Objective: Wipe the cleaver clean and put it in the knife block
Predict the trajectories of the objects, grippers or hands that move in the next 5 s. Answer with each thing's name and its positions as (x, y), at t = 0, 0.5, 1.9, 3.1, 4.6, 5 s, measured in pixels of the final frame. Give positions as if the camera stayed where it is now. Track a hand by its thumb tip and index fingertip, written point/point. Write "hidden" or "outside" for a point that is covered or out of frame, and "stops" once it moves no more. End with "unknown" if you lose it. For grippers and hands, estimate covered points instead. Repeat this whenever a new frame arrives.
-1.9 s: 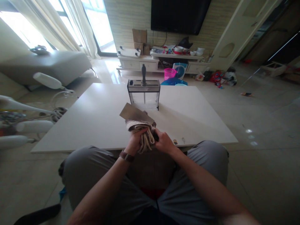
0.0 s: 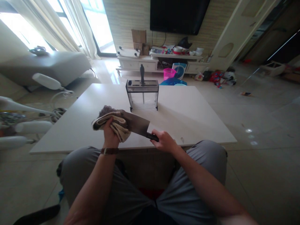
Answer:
steel cleaver with black handle: (137, 124) (139, 119) (140, 115) (143, 111) (160, 91) (162, 90)
folded brown and beige towel: (113, 121) (134, 130) (139, 132) (118, 113) (131, 126) (141, 127)
left hand: (113, 117)/(115, 115) (136, 124)/(137, 123) (144, 128)/(141, 125) (123, 108)/(123, 107) (121, 111)/(132, 114) (133, 116)/(138, 119)
right hand: (151, 141)/(152, 139) (150, 141)/(150, 137) (153, 138)/(152, 135) (155, 127)/(157, 126) (163, 108)/(169, 107) (164, 107)/(170, 106)

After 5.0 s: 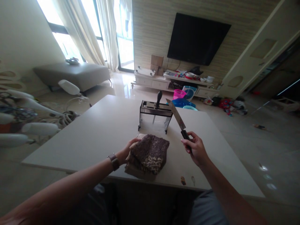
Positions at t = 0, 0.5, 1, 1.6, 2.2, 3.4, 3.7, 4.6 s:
steel cleaver with black handle: (179, 119) (180, 119) (181, 118) (180, 119) (180, 120) (181, 123) (183, 122) (186, 122)
folded brown and beige towel: (148, 155) (141, 150) (143, 155) (145, 158) (139, 159) (138, 161) (139, 170) (148, 157)
left hand: (142, 140)/(146, 143) (137, 145)/(140, 140) (150, 176)/(156, 159) (140, 159)/(142, 160) (160, 167)/(159, 164) (142, 179)/(152, 162) (138, 185)/(150, 175) (138, 166)/(145, 150)
right hand: (180, 140)/(185, 138) (182, 141)/(187, 139) (183, 139)/(188, 137) (182, 140)/(188, 138) (182, 141)/(188, 139) (183, 143)/(189, 140) (185, 143)/(191, 140) (188, 143)/(193, 140)

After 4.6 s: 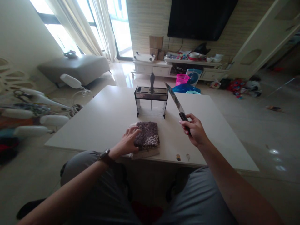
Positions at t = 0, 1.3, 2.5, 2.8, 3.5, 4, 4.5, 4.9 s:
steel cleaver with black handle: (177, 102) (174, 103) (173, 105) (175, 102) (178, 89) (170, 81) (163, 80) (158, 98)
left hand: (137, 146)/(143, 133) (145, 152)/(151, 145) (134, 131)/(135, 132) (133, 133)/(135, 131) (139, 135)/(139, 130) (139, 128)/(142, 124) (136, 126)/(141, 123) (135, 126)/(141, 122)
right hand: (178, 121)/(185, 120) (176, 123)/(183, 121) (175, 124)/(181, 121) (176, 122)/(183, 121) (197, 100)/(198, 96) (192, 79)/(187, 74) (172, 65)/(174, 62) (165, 80)/(161, 79)

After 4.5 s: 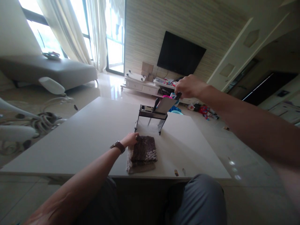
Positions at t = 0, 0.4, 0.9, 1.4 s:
steel cleaver with black handle: (166, 104) (159, 117) (158, 122) (159, 122)
right hand: (176, 97)/(177, 95) (168, 105)/(165, 103) (166, 109)/(163, 104) (167, 136)/(166, 136)

